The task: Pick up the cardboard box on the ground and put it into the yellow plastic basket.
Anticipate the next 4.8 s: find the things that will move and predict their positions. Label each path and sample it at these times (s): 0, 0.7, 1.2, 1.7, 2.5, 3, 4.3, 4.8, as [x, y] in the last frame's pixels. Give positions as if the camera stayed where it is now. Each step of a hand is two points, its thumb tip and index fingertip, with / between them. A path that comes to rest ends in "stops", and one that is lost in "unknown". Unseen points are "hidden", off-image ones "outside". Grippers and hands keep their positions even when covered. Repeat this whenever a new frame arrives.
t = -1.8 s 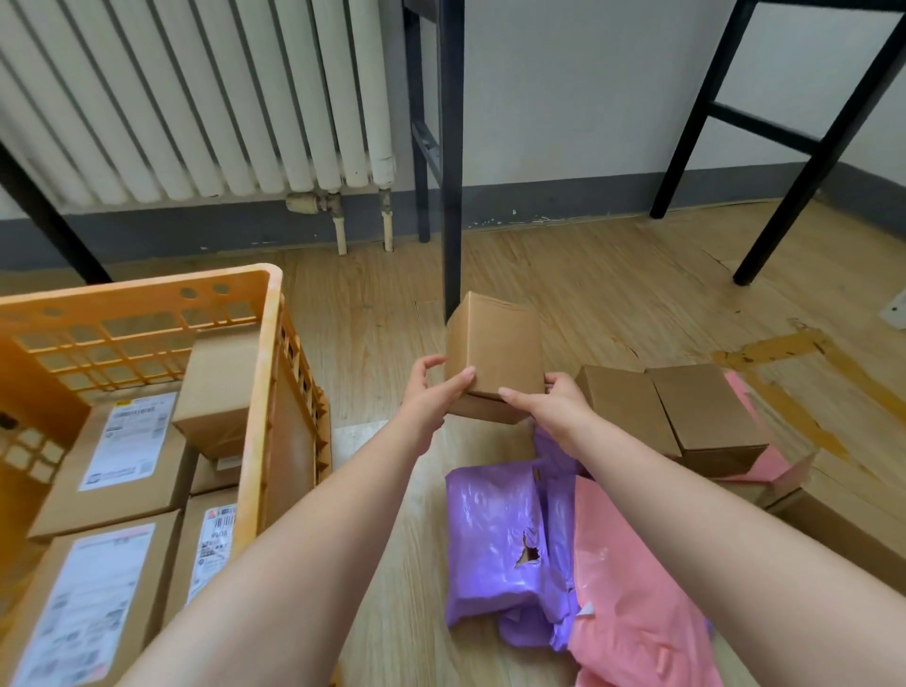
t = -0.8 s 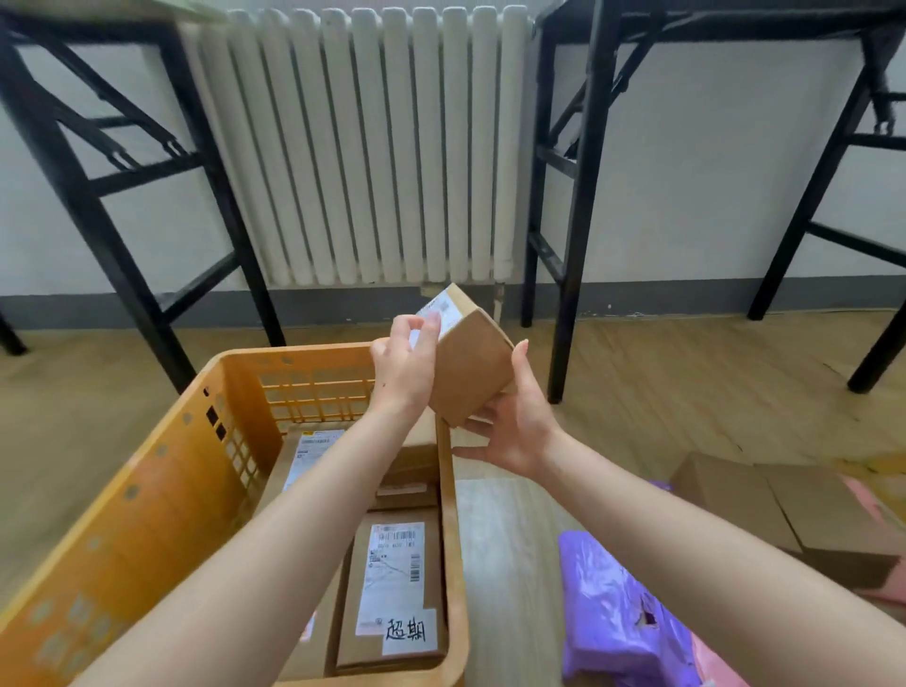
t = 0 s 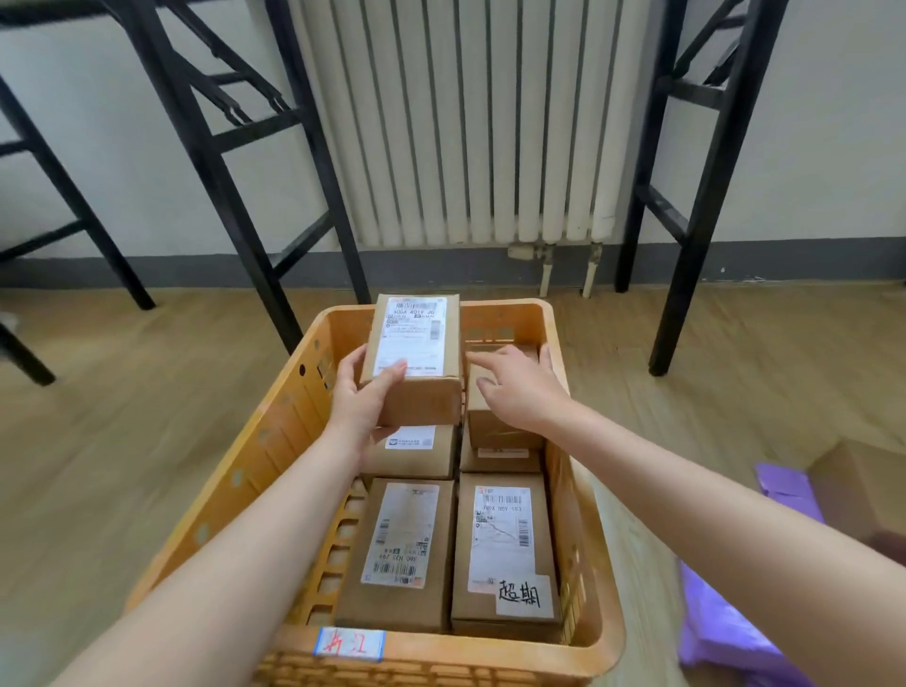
small taped cardboard box: [415, 357] [430, 392] [425, 398] [391, 398] [445, 392] stops
small cardboard box with white label: [500, 404] [498, 388] [493, 390] [464, 386] [506, 383] stops
left hand: [405, 359]/[370, 345] [409, 392]/[396, 388] [404, 404]/[387, 400] [363, 394]/[353, 397] [411, 398]/[406, 390] [419, 360]/[408, 350] [863, 479]/[883, 484] [809, 477]/[822, 481]
right hand: [478, 368]/[466, 346] [471, 389]/[501, 380] [457, 385]/[484, 376] [488, 375]/[487, 385] [481, 420]/[487, 377] [496, 366]/[481, 333] [882, 503]/outside [858, 518]/outside

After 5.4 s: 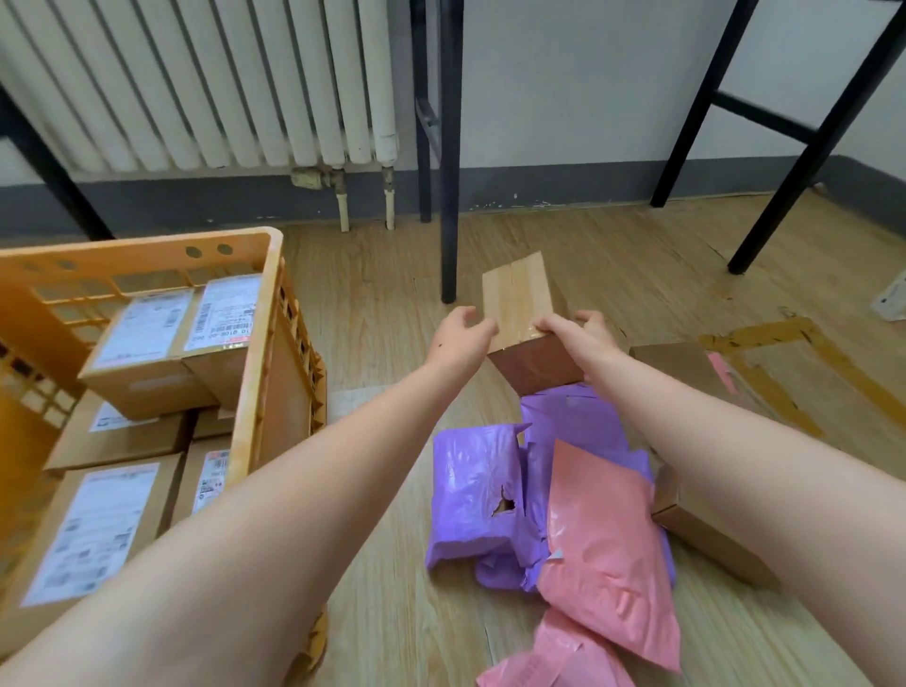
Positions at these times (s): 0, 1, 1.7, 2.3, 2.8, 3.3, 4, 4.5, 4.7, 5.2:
small brown shipping box: [531, 323] [83, 224] outside [11, 387] [68, 361] [48, 363] stops
taped cardboard box with barcode label: [677, 370] [677, 370] [677, 370] [677, 370] [677, 370] [677, 370] [677, 370] [677, 370] [677, 370] [672, 390]
left hand: [492, 325]/[478, 310] outside/[32, 252] outside outside [18, 394]/[10, 376] [106, 320]/[18, 302] [551, 305]/[556, 315] [601, 371]/[609, 381] [602, 372]/[609, 380] [586, 380]/[592, 390]
right hand: [533, 319]/[572, 313] [151, 252]/[125, 252] outside [11, 419]/[41, 401] [105, 411]/[121, 380] [115, 345]/[108, 309] [566, 340]/[548, 347] [646, 400]/[645, 382] [649, 420]/[655, 397] [646, 412]/[698, 368]

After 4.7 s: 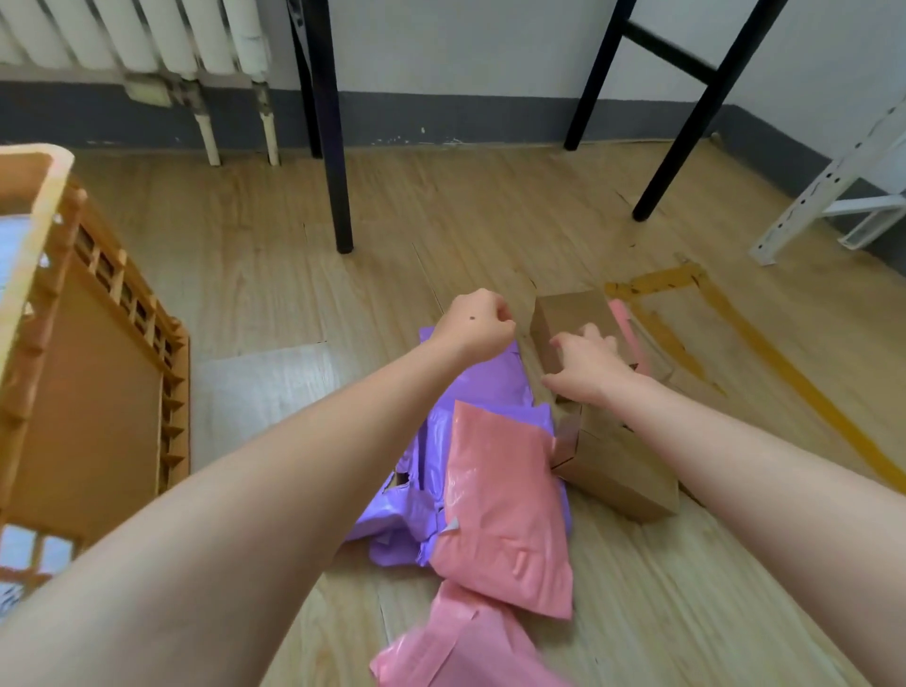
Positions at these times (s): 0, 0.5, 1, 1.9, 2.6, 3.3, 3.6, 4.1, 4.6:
taped cardboard box with barcode label: [573, 329] [576, 341] [562, 340] [292, 180] outside outside outside outside outside
left hand: [500, 326]/[507, 335] [486, 335]/[492, 346] [457, 319]/[466, 329] [224, 179]/[166, 175] outside outside [26, 427]/outside outside [326, 296]/[317, 276]
right hand: [549, 374]/[555, 349] [548, 365]/[598, 318] [534, 346]/[599, 316] [272, 177]/[360, 168] outside outside outside/[23, 179] [70, 243]/[58, 237] [379, 343]/[359, 322]

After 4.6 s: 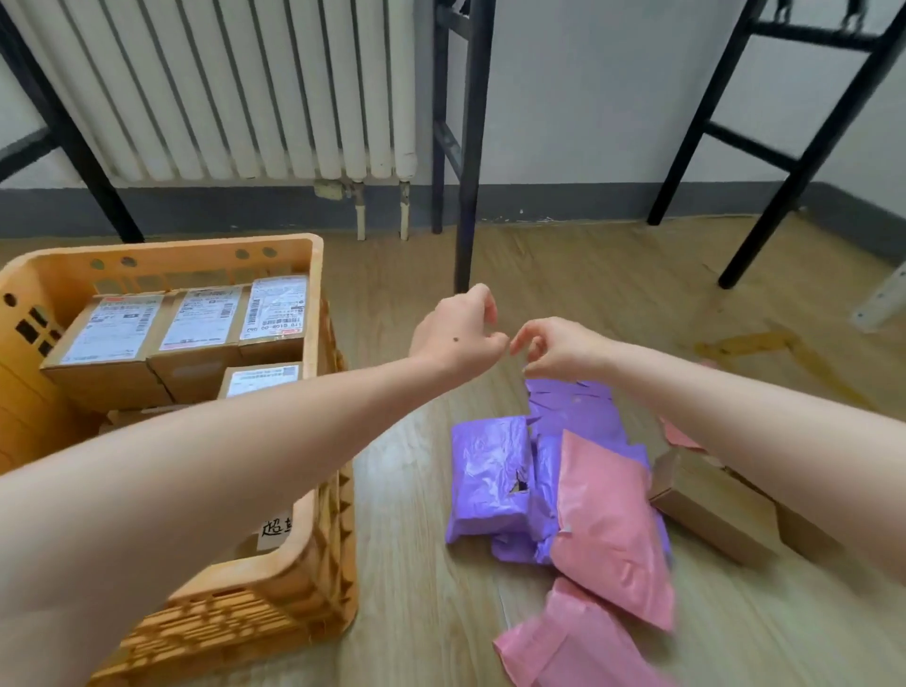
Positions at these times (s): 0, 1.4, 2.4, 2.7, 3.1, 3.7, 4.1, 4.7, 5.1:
slim cardboard box: [713, 506] [707, 508] [512, 352] [434, 299] [306, 287] [43, 423] [43, 477] [41, 508] [64, 528]
left hand: [500, 332]/[493, 319] [622, 459]/[622, 459] [505, 338]/[467, 289] [425, 308]/[414, 285] [300, 285]/[305, 282] [42, 373]/[78, 415] [53, 434]/[59, 466] [59, 486]/[63, 494] [81, 508]/[67, 501]
right hand: [526, 369]/[510, 354] [682, 522]/[666, 445] [497, 340]/[528, 267] [435, 254]/[456, 238] [334, 233]/[341, 244] [285, 271]/[296, 272] [311, 270]/[321, 271] [332, 297]/[337, 293] [331, 311]/[333, 303]

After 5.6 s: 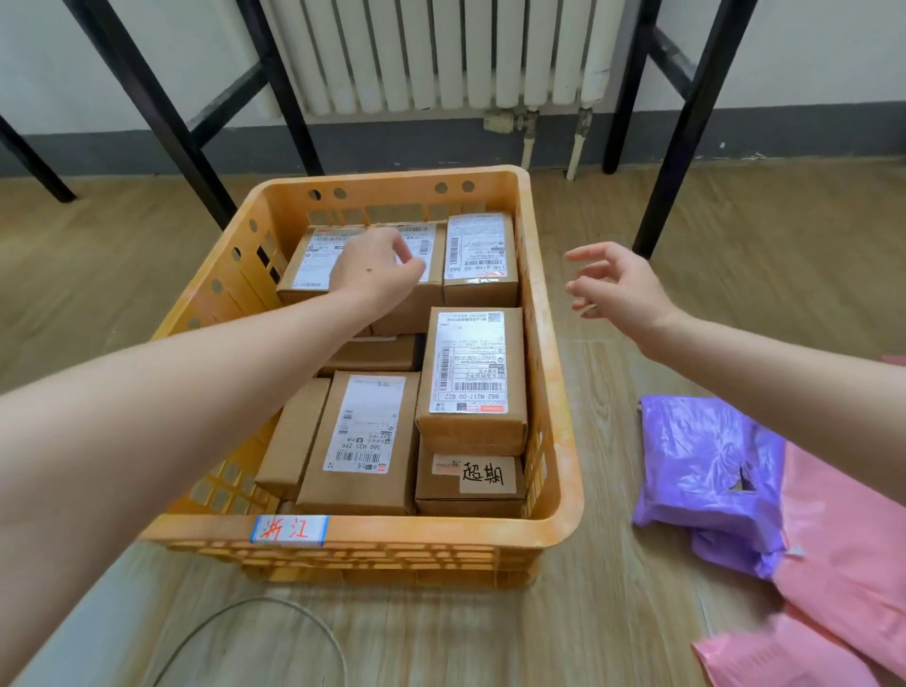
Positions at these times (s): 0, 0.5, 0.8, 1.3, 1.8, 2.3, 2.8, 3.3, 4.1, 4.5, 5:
long cardboard box: outside outside outside outside outside outside [893, 257] [598, 151] [344, 289] [336, 314] [358, 361]
left hand: [418, 254]/[409, 258] [661, 204]/[653, 209] [834, 274]/[829, 285] outside outside outside [905, 215]/[745, 214] [505, 108]/[522, 137] [317, 277]/[322, 281] [311, 269]/[306, 275] [346, 350]/[326, 331]
right hand: [570, 281]/[567, 254] [725, 296]/[702, 286] [873, 339]/[840, 327] outside outside outside [853, 306]/outside [591, 231]/[660, 70] [425, 356]/[371, 235] [343, 316]/[369, 308] [382, 362]/[382, 342]

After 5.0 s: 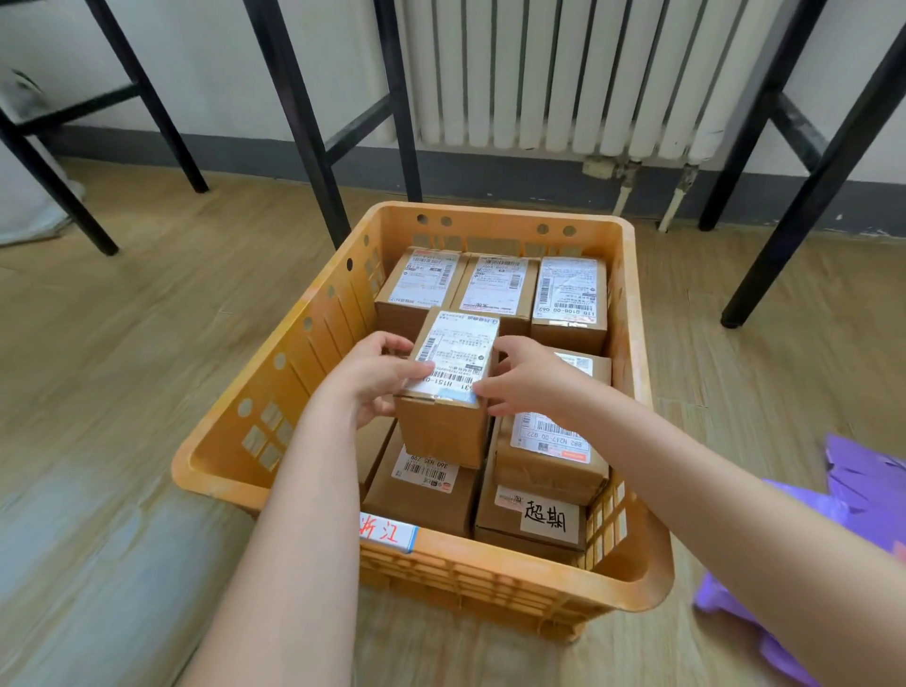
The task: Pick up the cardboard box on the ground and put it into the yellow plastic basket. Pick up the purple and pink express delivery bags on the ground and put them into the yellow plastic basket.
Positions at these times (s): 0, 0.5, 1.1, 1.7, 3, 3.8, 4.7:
long cardboard box: [449, 382] [469, 382] stops
torn purple delivery bag: [750, 567] [750, 567] [750, 567] [771, 548] [869, 416] [752, 259] [366, 352]
left hand: [439, 370]/[422, 348] [455, 382]/[439, 347] [783, 284]/[781, 288] [743, 540]/[704, 521] [821, 404]/[778, 392] [719, 266]/[702, 269] [345, 350]/[345, 361]
right hand: [472, 388]/[474, 368] [493, 362]/[496, 314] [725, 294]/[738, 271] [825, 551]/[853, 531] [888, 390]/[850, 395] [823, 251]/[813, 255] [371, 381]/[411, 316]

